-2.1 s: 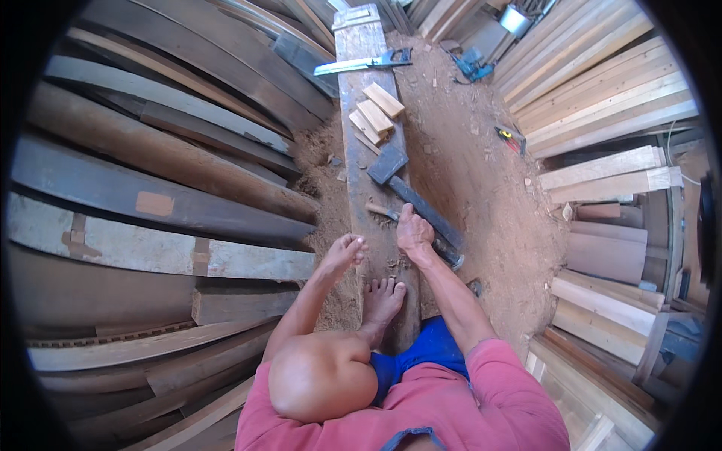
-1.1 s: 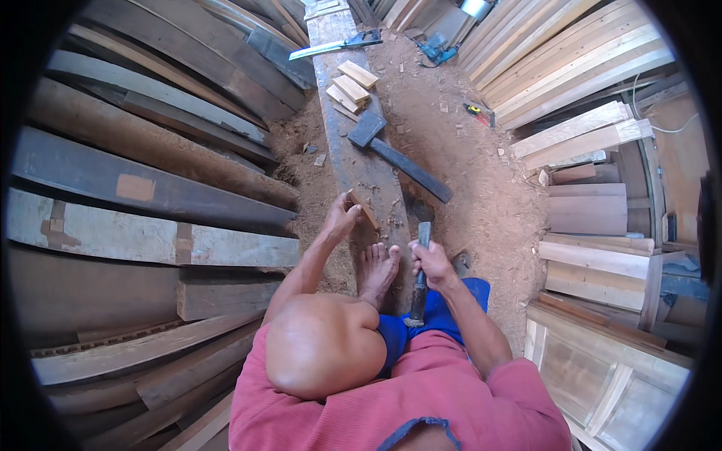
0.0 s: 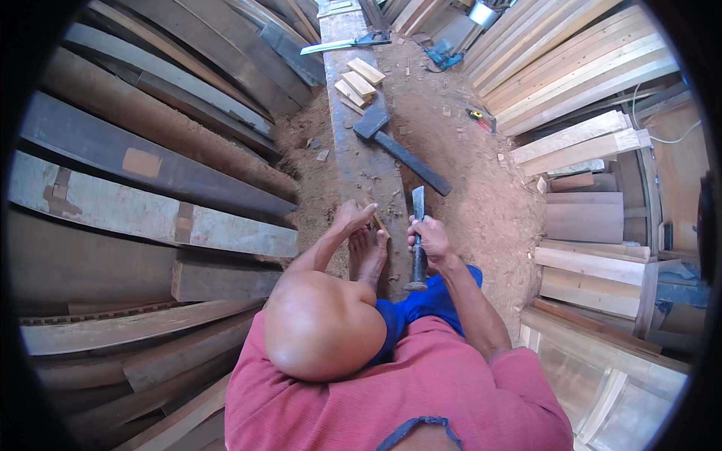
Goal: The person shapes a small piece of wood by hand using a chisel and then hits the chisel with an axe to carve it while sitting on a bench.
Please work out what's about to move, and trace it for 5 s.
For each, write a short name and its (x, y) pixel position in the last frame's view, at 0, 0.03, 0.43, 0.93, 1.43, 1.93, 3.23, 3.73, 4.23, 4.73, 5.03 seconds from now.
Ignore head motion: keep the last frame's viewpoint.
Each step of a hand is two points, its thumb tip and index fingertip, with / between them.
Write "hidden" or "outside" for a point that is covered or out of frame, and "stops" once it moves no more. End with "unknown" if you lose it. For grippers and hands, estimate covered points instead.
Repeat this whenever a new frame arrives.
chisel with dark handle and worn round end: (419, 239) (415, 239) (415, 237) (420, 236) (397, 232) (400, 229) (407, 210) (334, 194) (291, 203) (296, 195) (359, 176)
small brown wooden stick: (377, 220) (375, 220) (365, 201) (369, 205) (374, 215) (368, 213) (364, 218) (365, 198) (374, 202) (378, 204) (377, 209)
left hand: (373, 209)/(362, 218) (373, 210)/(362, 218) (366, 199)/(363, 192) (370, 207)/(370, 199) (374, 221)/(378, 210) (372, 215)/(370, 207) (369, 216)/(353, 213) (356, 187)/(347, 183) (314, 187)/(305, 191) (331, 181)/(320, 175) (393, 169)/(381, 163)
right hand: (411, 220)/(408, 221) (410, 220)/(407, 220) (411, 218)/(409, 222) (415, 215)/(413, 220) (381, 216)/(380, 214) (388, 204)/(386, 210) (411, 182)/(400, 181) (368, 189)/(371, 184) (376, 207)/(382, 199) (373, 208)/(376, 197) (368, 210)/(374, 205)

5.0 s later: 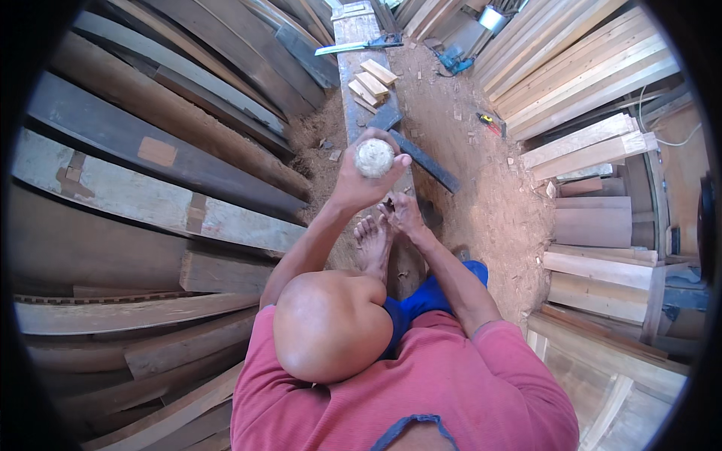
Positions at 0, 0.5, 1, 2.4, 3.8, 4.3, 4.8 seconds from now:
chisel with dark handle and worn round end: (373, 165) (376, 161) (374, 160) (361, 180) (359, 177) (374, 204) (366, 198)
left hand: (406, 158)/(394, 153) (407, 154)/(396, 152) (405, 152)/(394, 152) (391, 168)/(380, 163) (376, 175)/(371, 166) (379, 212)/(377, 200) (372, 201)/(375, 192)
right hand: (380, 206)/(386, 202) (380, 205)/(388, 203) (380, 207)/(387, 204) (402, 66)/(412, 29) (382, 212)/(384, 209) (390, 204)/(388, 198) (394, 218)/(394, 214)

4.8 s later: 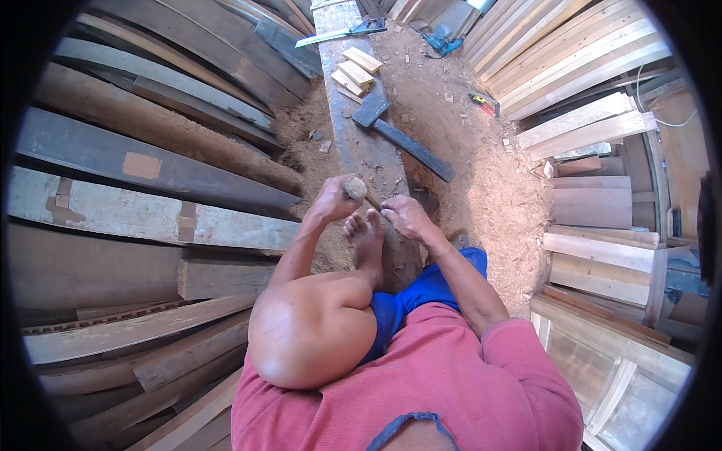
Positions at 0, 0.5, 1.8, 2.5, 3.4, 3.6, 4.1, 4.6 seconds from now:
chisel with dark handle and worn round end: (354, 194) (327, 179) (356, 161) (358, 173) (338, 188) (337, 198) (320, 175) (340, 171)
axe with dark handle: (397, 136) (397, 136) (393, 142) (447, 83) (372, 166) (382, 182) (390, 169) (414, 146)
left hand: (361, 196)/(363, 187) (343, 179)/(340, 168) (377, 156)/(374, 154) (381, 171)/(379, 167) (359, 179)/(356, 166) (357, 186)/(353, 174) (335, 157)/(330, 156) (360, 163)/(359, 162)
right hand: (386, 212)/(385, 207) (382, 217)/(386, 211) (415, 170)/(421, 157) (410, 152)/(417, 115) (376, 188)/(382, 171) (388, 191)/(393, 177) (385, 181)/(387, 166) (395, 168)/(396, 146)

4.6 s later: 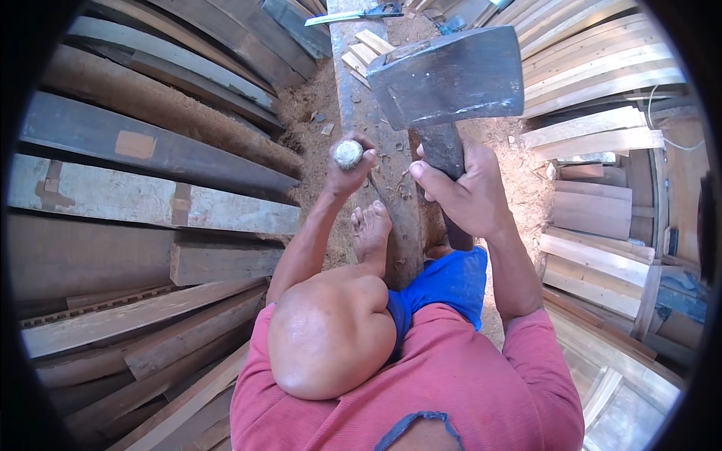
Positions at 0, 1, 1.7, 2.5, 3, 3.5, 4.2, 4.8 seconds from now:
chisel with dark handle and worn round end: (350, 159) (362, 186) (321, 169) (347, 177) (343, 173) (330, 149) (339, 163) (340, 161)
small brown wooden stick: (376, 189) hidden hidden (371, 183) (376, 183) (382, 184) (374, 172) (372, 174)
axe with dark handle: (443, 147) (419, 176) (400, 180) (394, 173) stops
left hand: (372, 152)/(370, 151) (387, 176)/(385, 168) (344, 153)/(339, 154) (363, 178)/(360, 169) (356, 173)/(351, 165) (353, 138)/(348, 135) (358, 157)/(352, 152) (359, 156)/(354, 150)
right hand: (419, 167)/(420, 142) (428, 190)/(433, 175) (388, 178)/(400, 165) (374, 186)/(379, 180) (374, 185)/(376, 185) (389, 182)/(402, 164) (382, 187)/(383, 184) (383, 189)/(384, 187)

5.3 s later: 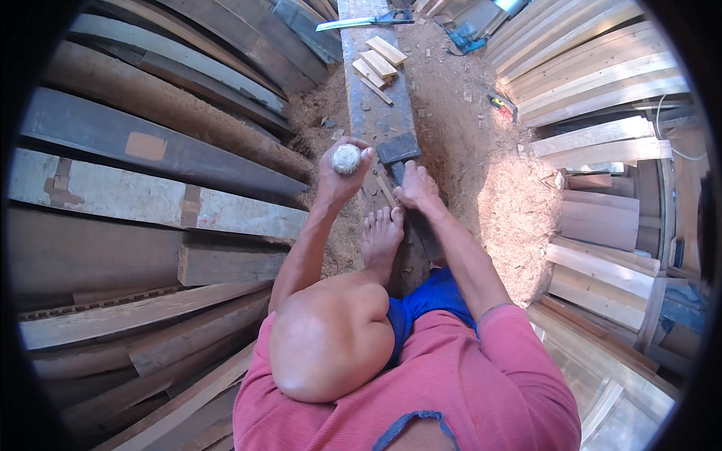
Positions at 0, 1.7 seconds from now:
axe with dark handle: (405, 184) (423, 173)
left hand: (372, 152)/(366, 151) (384, 161)/(380, 146)
right hand: (398, 190)/(413, 169) (415, 185)/(420, 168)

